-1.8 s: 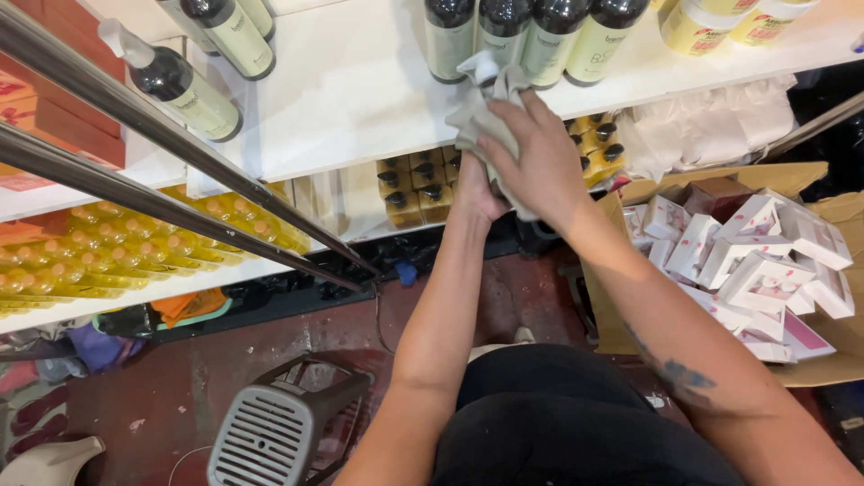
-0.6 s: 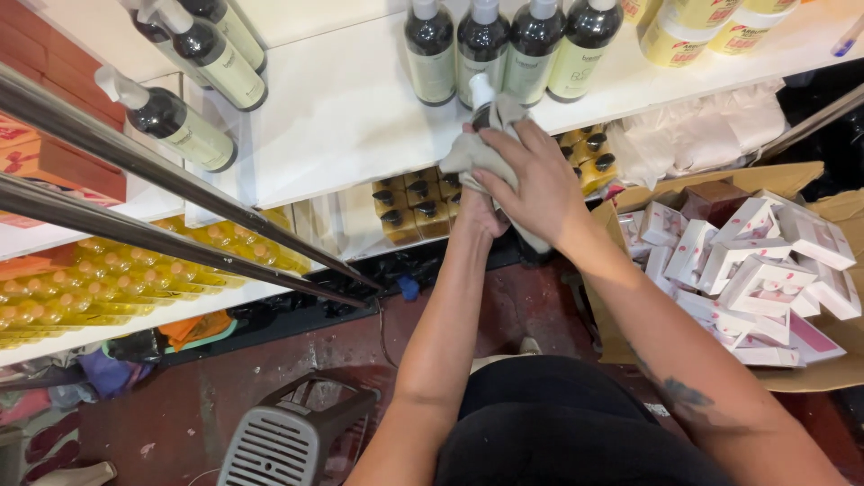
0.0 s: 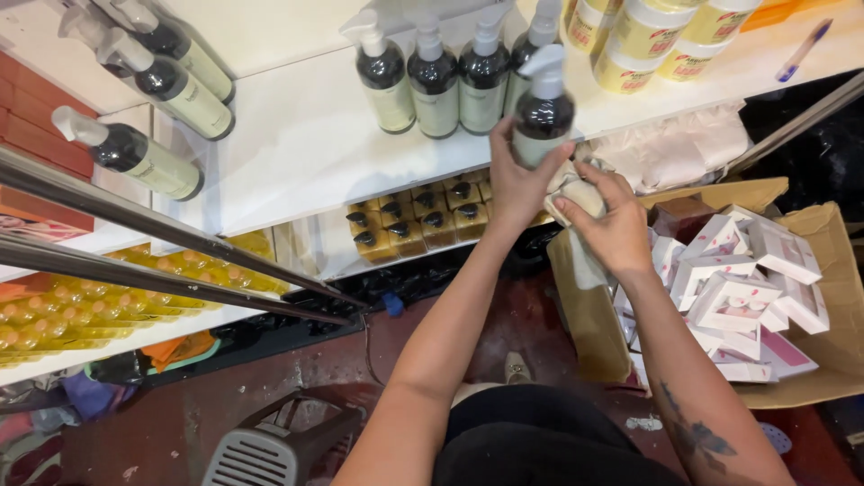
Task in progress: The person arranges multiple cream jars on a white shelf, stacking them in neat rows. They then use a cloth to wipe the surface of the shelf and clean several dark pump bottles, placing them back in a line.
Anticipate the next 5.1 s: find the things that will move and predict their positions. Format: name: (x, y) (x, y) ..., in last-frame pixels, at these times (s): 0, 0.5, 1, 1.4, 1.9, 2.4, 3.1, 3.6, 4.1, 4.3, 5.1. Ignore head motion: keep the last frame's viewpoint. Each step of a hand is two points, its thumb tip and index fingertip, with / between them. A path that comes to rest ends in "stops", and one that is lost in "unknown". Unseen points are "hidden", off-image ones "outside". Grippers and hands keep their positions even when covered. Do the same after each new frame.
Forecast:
grey wiping cloth: (578, 209) (613, 136) (581, 119) (540, 159) (356, 154) (255, 179) (277, 159) (344, 202) (477, 250) (489, 177) (469, 168)
dark pump bottle with pale green label: (543, 121) (585, 85) (581, 79) stops
dark pump bottle with pale green label: (146, 161) (146, 161) (146, 161) (146, 161) (146, 161) (166, 143) (260, 168) (362, 184) (403, 197) (427, 194) (435, 207)
left hand: (571, 147)/(519, 116) (613, 103)/(554, 78) (569, 117)/(545, 97) (470, 141)/(451, 120) (312, 157)/(267, 143) (211, 138)/(179, 166) (276, 162)/(278, 154) (365, 193)/(404, 185) (384, 174)/(424, 164) (417, 174)/(447, 169) (424, 182)/(455, 182)
right hand: (557, 204)/(578, 166) (588, 146)/(602, 116) (570, 107)/(595, 84) (546, 137)/(559, 116) (360, 141)/(360, 115) (257, 166)/(257, 141) (270, 121)/(272, 90) (340, 203)/(348, 153) (466, 230)/(468, 196) (491, 154)/(507, 117) (460, 139)/(463, 126)

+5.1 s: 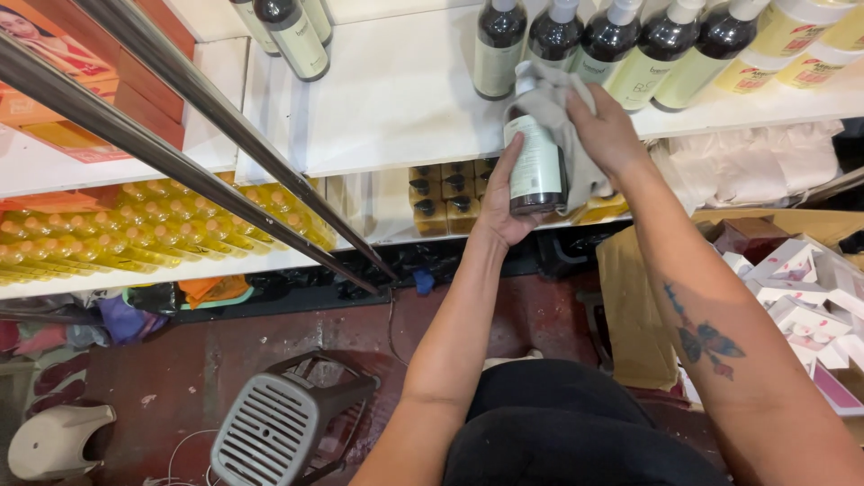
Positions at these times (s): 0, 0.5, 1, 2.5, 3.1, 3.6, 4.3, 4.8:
grey wiping cloth: (567, 128) (547, 105) (507, 170) (514, 178) (623, 149) (652, 98) (649, 95) (467, 117)
dark pump bottle with pale green label: (533, 158) (541, 165) (514, 132) (476, 120) (507, 87) (531, 80) (545, 74) (563, 71)
dark pump bottle with pale green label: (553, 43) (553, 43) (553, 43) (553, 43) (553, 43) (547, 13) (542, 25) (542, 25)
left hand: (518, 137)/(547, 142) (496, 134)/(560, 151) (493, 142)/(541, 142) (489, 115)/(477, 113) (536, 112)/(485, 74) (567, 108)/(502, 56) (572, 104)/(510, 53) (420, 111)/(390, 93)
right hand: (569, 94)/(568, 85) (550, 67)/(557, 37) (502, 198)/(509, 153) (516, 201)/(521, 164) (623, 128)/(651, 98) (602, 98)/(724, 58) (618, 99)/(707, 52) (459, 139)/(492, 85)

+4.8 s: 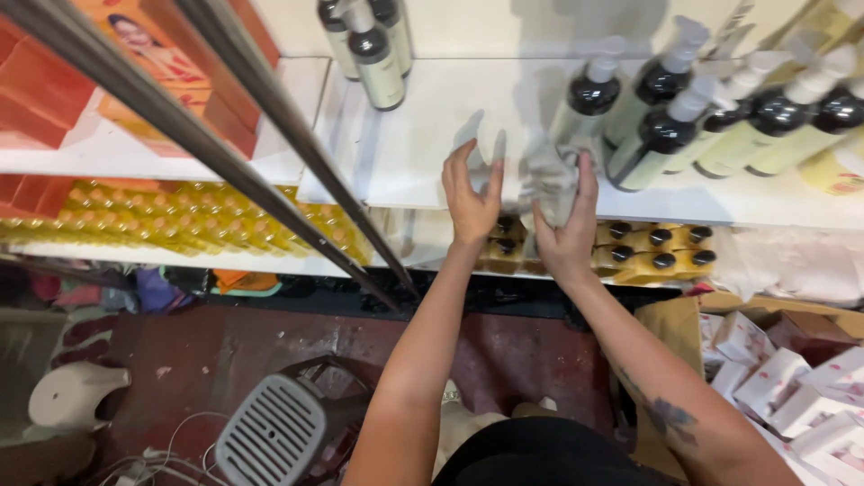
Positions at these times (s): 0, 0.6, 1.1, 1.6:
grey wiping cloth: (551, 182) (435, 103) (435, 89) (491, 118)
dark pump bottle with pale green label: (377, 66) (352, 59) (351, 56) (447, 149)
left hand: (499, 164)/(472, 141) (392, 97)/(345, 76) (385, 68)/(333, 53) (454, 148)/(446, 147)
right hand: (537, 201)/(587, 156) (425, 126)/(457, 75) (426, 104)/(452, 53) (484, 104)/(502, 59)

